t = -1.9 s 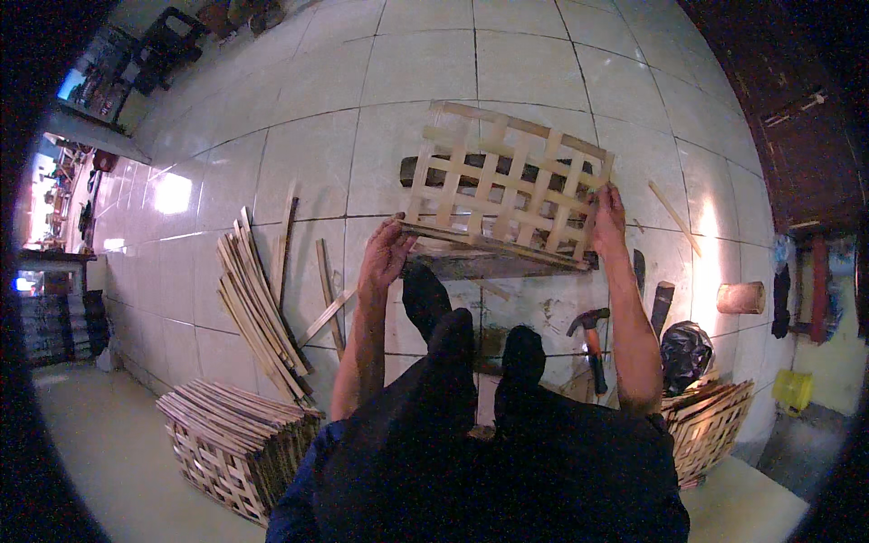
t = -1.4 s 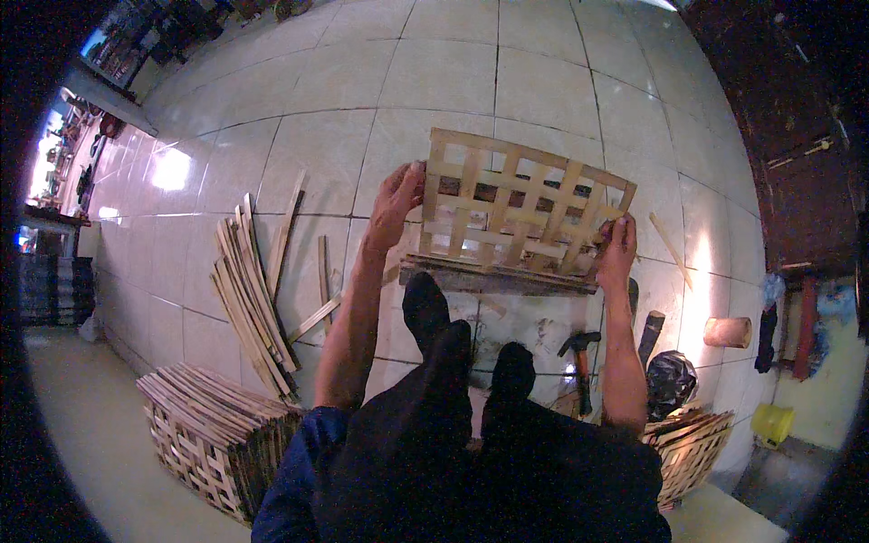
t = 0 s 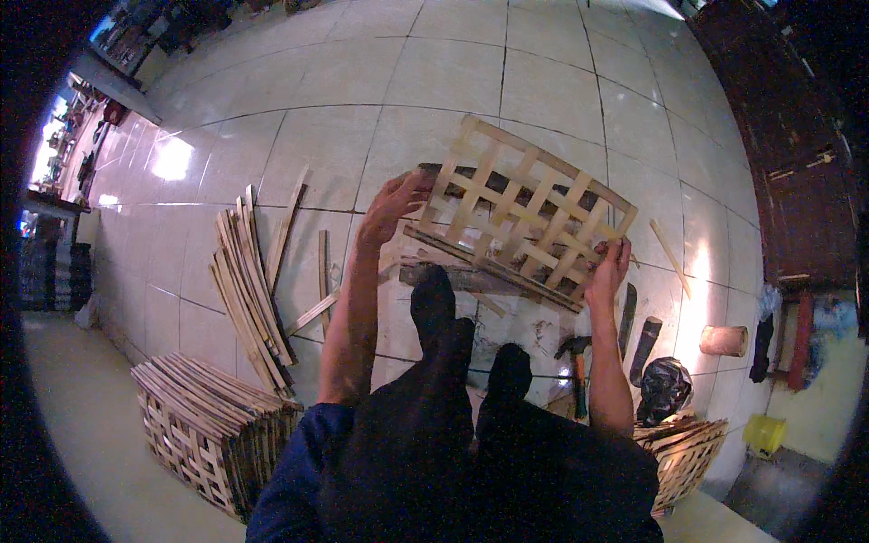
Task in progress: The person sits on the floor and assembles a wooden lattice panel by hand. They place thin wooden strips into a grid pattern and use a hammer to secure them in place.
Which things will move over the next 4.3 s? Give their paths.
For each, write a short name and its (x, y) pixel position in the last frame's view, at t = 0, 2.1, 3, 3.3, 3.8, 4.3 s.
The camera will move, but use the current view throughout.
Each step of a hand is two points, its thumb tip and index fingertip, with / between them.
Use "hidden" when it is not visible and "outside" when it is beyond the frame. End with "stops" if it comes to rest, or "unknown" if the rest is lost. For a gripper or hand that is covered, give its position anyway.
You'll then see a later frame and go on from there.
woven bamboo lattice panel: (519, 217) (530, 176) (515, 208) (517, 221) (505, 233) (495, 234)
left hand: (418, 172)/(432, 175) (390, 157)/(397, 146) (473, 142)/(464, 145) (437, 156)/(424, 138) (428, 227)/(421, 233) (426, 239)/(418, 236)
right hand: (617, 242)/(616, 237) (608, 235)/(604, 232) (568, 251)/(563, 240) (532, 277)/(528, 267) (566, 283)/(560, 286) (570, 275)/(573, 272)

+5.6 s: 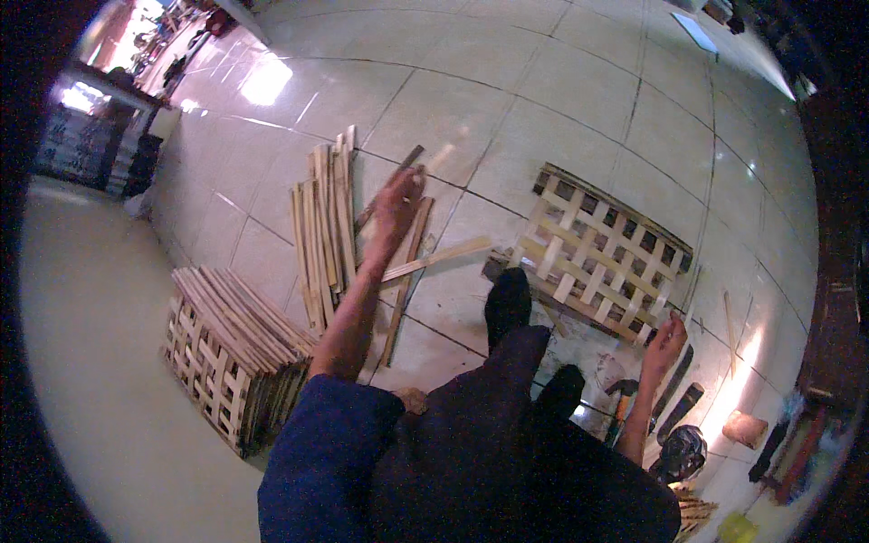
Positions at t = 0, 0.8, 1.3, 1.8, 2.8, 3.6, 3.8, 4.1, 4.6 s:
pale flat bamboo strip: hidden hidden hidden hidden (333, 231) (430, 231) (453, 220) (565, 277) (594, 298)
thin pale bamboo strip: (407, 190) (466, 200) stops
left hand: (418, 189)/(419, 176) (346, 231)/(342, 227) (352, 227)/(337, 220) (336, 229)/(331, 225) (335, 222)/(338, 233) (429, 246)/(422, 231) (438, 237)/(432, 221) (528, 279)/(537, 258) (562, 278)/(564, 261)
right hand: (668, 325)/(674, 315) (663, 333)/(668, 323) (664, 340)/(670, 330) (656, 340)/(664, 332) (657, 342)/(666, 333) (656, 338)/(663, 331) (657, 336)/(666, 328) (655, 316)/(646, 306) (668, 327)/(657, 323)

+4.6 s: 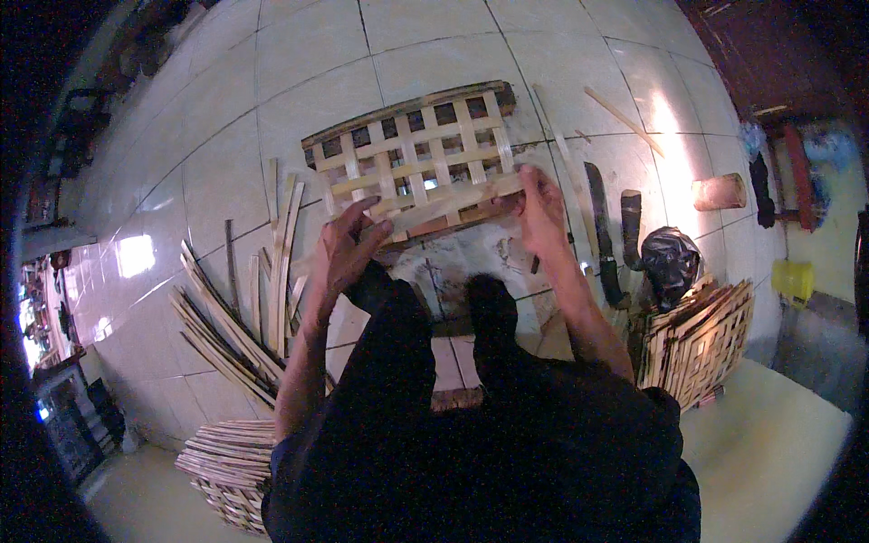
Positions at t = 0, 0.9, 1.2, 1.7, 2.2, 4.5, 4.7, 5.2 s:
woven bamboo lattice panel: (414, 160) (412, 146) (411, 154) (416, 156) (409, 151) (431, 156) stops
pale flat bamboo strip: (428, 210) (457, 232) (445, 215) (447, 226) (438, 215) (436, 225) stops
left hand: (380, 223)/(373, 206) (327, 157)/(333, 158) (327, 169)/(328, 163) (323, 176)/(326, 172) (316, 174)/(320, 170) (352, 272)/(346, 249) (349, 263)/(341, 240) (351, 225)/(341, 216)
right hand: (532, 170)/(520, 173) (578, 198)/(567, 197) (561, 186)/(550, 182) (541, 189)/(542, 184) (542, 187)/(540, 186) (530, 187)/(543, 174) (526, 185)/(540, 172) (528, 178)/(538, 168)

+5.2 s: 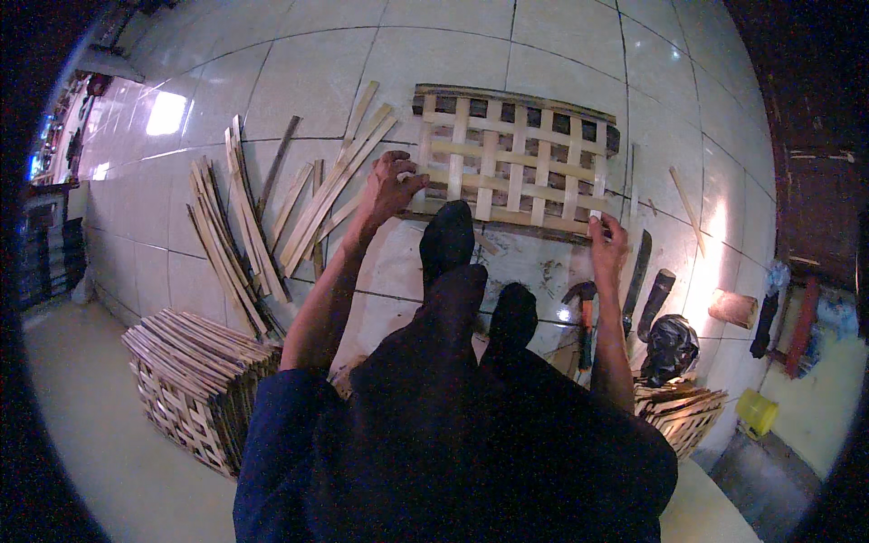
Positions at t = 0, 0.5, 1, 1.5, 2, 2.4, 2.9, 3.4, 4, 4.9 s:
left hand: (421, 181)/(415, 168) (412, 173)/(407, 166) (409, 172)/(402, 164) (411, 172)/(403, 161) (415, 176)/(413, 166) (419, 178)/(419, 168) (419, 182)/(416, 167) (405, 219)/(416, 188) (403, 217)/(412, 191) (393, 214)/(408, 187)

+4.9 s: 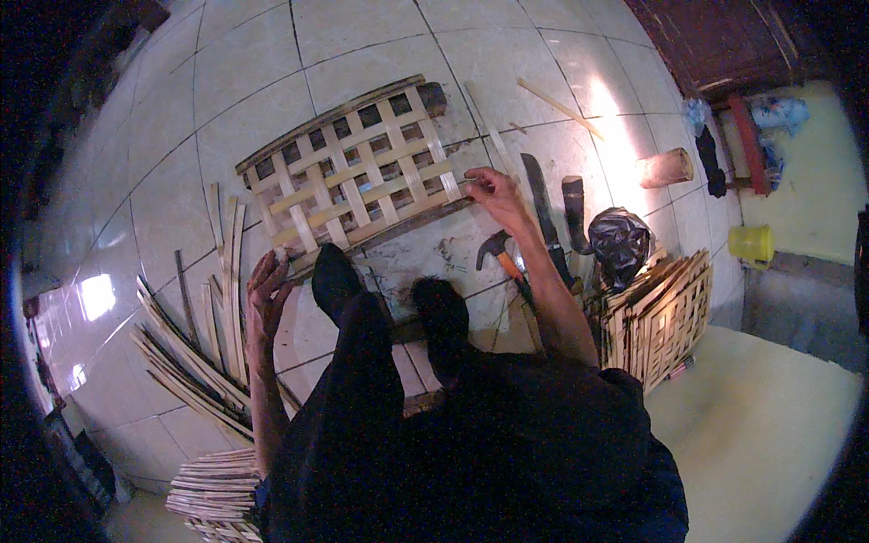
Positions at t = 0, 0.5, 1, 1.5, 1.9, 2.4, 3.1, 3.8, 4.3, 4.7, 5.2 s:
dark brown bamboo strip: (185, 299) (185, 299) (185, 299) (185, 299) (185, 299) (185, 299) (194, 299) (198, 276) (182, 296) (203, 306) (203, 306)
left hand: (289, 286)/(285, 257) (287, 288)/(286, 259) (287, 288)/(284, 260) (293, 286)/(285, 259) (243, 308)/(226, 302) (237, 316)/(234, 315) (204, 320)/(193, 308) (207, 290)/(191, 283) (188, 295)/(173, 286) (250, 324)/(240, 317) (237, 326)/(239, 322)
right hand: (468, 186)/(468, 175) (468, 184)/(471, 179) (465, 182)/(468, 180) (471, 181)/(476, 174) (496, 172)/(492, 172) (493, 175)/(493, 173) (497, 173)/(494, 175) (498, 172)/(497, 172) (496, 179)/(493, 182) stops

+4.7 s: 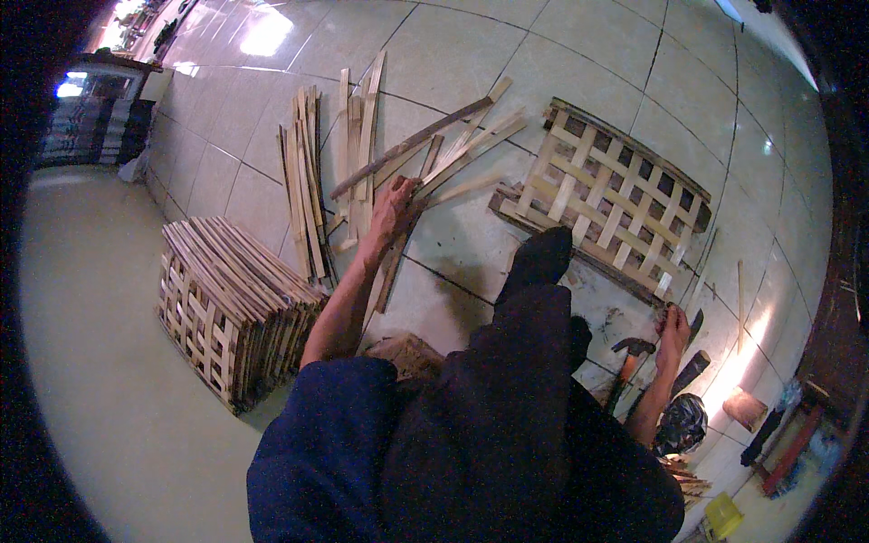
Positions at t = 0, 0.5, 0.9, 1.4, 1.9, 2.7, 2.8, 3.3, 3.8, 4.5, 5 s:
dark brown bamboo strip: (410, 143) (410, 143) (410, 143) (404, 144) (493, 144) (616, 262) (616, 261) (613, 260) (612, 264) (615, 264) (600, 259)
left hand: (422, 199)/(418, 184) (413, 188)/(414, 187) (415, 192)/(413, 189) (385, 167)/(386, 154) (434, 173)/(442, 151) (562, 238)/(577, 225) (565, 242)/(583, 229) (562, 240)/(578, 227) (557, 251)/(576, 235) (557, 246)/(578, 232) (564, 250)/(581, 237)
right hand: (674, 308)/(669, 306) (672, 308)/(668, 307) (671, 309)/(667, 309) (670, 308)/(666, 307) (678, 287)/(674, 285) (662, 287)/(662, 284) (660, 288)/(662, 284) (658, 289)/(662, 285) (659, 292)/(665, 288) (665, 294)/(663, 293) (663, 297)/(663, 297)

